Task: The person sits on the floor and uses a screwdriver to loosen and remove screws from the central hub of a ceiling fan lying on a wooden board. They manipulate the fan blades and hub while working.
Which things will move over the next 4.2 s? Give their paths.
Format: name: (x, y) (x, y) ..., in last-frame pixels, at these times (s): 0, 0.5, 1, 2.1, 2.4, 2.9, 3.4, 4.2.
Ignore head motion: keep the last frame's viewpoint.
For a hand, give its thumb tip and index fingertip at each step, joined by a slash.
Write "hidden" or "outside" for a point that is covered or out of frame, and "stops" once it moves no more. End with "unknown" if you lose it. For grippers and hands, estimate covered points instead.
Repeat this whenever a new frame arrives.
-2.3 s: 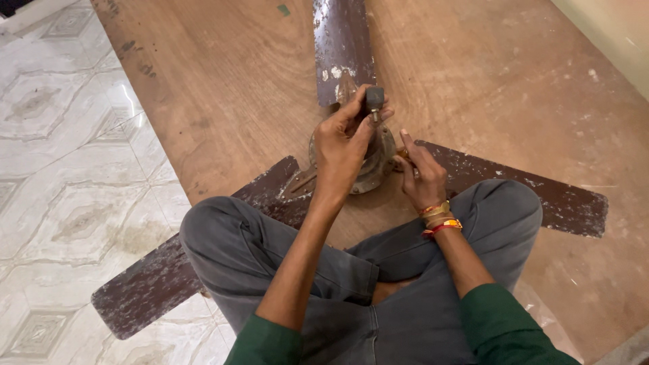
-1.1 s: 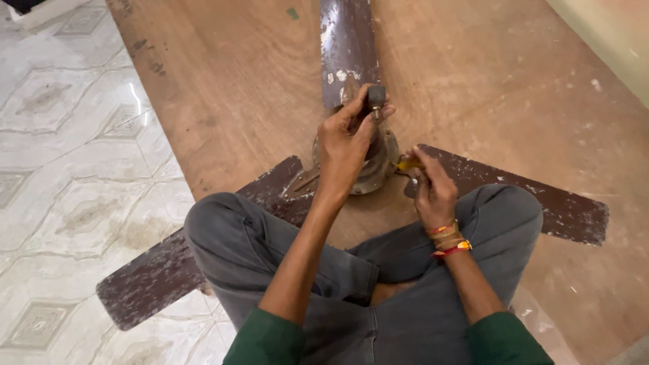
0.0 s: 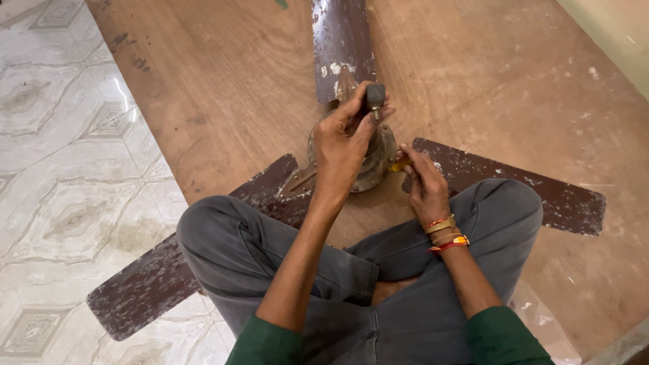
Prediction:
right hand: (409, 167)/(404, 144) (394, 167)/(397, 141) (396, 167)/(397, 146) (393, 167)/(402, 140) stops

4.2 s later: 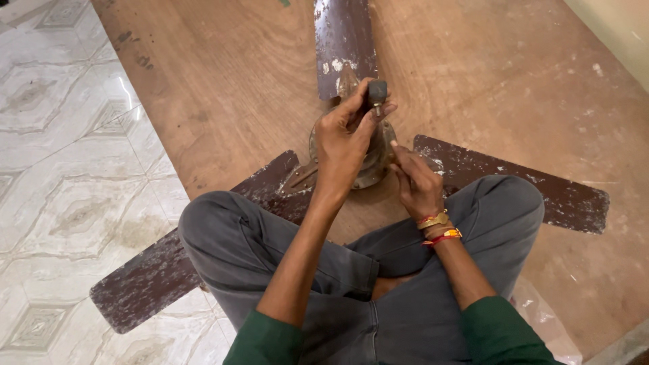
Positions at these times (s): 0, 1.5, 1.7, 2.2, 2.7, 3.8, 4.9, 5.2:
brown ceiling fan with metal hub and downrod: (361, 152) (354, 144) (355, 146) (364, 144) (375, 149) (367, 148) (352, 154) (353, 154)
small yellow screwdriver: (393, 162) (391, 155) (391, 154) (428, 148) (399, 170) (436, 194) (414, 150) (413, 145)
left hand: (375, 110)/(368, 76) (384, 116)/(382, 83) (384, 114)/(382, 80) (391, 111)/(387, 78) (382, 103)/(380, 73) (354, 76)/(360, 66) (377, 124)/(377, 93) (377, 126)/(377, 97)
right hand: (392, 163)/(396, 140) (392, 160)/(394, 147) (392, 159)/(393, 148) (435, 147)/(437, 139) (382, 164)/(393, 179) (452, 143)/(448, 150) (424, 145)/(427, 136) (424, 141)/(430, 124)

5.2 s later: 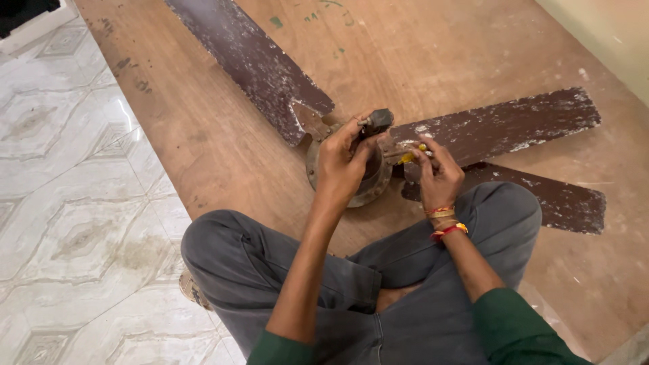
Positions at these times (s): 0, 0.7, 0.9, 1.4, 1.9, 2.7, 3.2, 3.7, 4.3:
small yellow screwdriver: (410, 155) (403, 153) (404, 153) (404, 153) (405, 152) (399, 154) stops
left hand: (374, 139)/(373, 111) (371, 143)/(373, 110) (371, 142)/(373, 111) (373, 139)/(374, 114) (372, 139)/(371, 112) (374, 138)/(375, 109) (383, 143)/(387, 113) (370, 141)/(369, 113) (367, 144)/(370, 110)
right hand: (419, 150)/(424, 134) (414, 148)/(419, 140) (413, 150)/(417, 140) (415, 150)/(419, 139) (415, 149)/(421, 141) (411, 150)/(412, 140) (399, 154)/(396, 145) (404, 156)/(409, 135) (405, 153)/(399, 141)

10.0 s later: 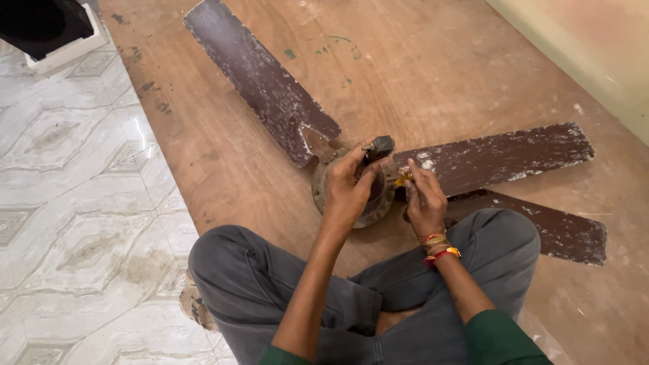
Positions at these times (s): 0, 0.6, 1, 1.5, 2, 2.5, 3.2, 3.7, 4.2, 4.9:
small yellow screwdriver: (402, 180) (407, 168) (406, 167) (403, 169) (405, 169) (402, 175) (396, 173) stops
left hand: (377, 165)/(376, 139) (381, 166)/(376, 142) (381, 167)/(377, 142) (381, 167)/(378, 142) (383, 167)/(381, 142) (391, 170)/(392, 146) (386, 163)/(383, 139) (384, 164)/(382, 140) (376, 166)/(379, 139) (376, 167)/(376, 142)
right hand: (408, 180)/(410, 160) (413, 165)/(419, 153) (413, 167)/(416, 151) (411, 168)/(413, 153) (414, 162)/(415, 153) (409, 175)/(402, 163) (406, 173)/(400, 153) (399, 172)/(398, 156) (398, 164)/(396, 149) (395, 160)/(396, 145)

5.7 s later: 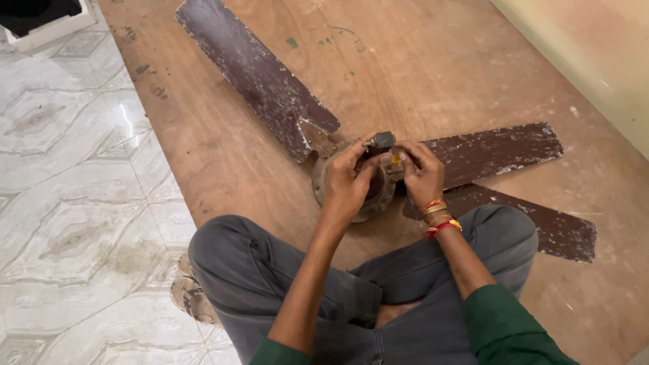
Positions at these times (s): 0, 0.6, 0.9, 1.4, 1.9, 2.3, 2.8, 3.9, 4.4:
small yellow screwdriver: (396, 158) (398, 156) (397, 160) (399, 158) (399, 157) (400, 159) (399, 156) (408, 180) (400, 179)
right hand: (403, 154)/(400, 144) (400, 152)/(400, 139) (403, 153)/(402, 143) (403, 154)/(403, 138) (404, 152)/(401, 134) (402, 153)/(403, 140) (404, 150)/(408, 135) (390, 178)/(398, 175) (395, 184)/(395, 172)

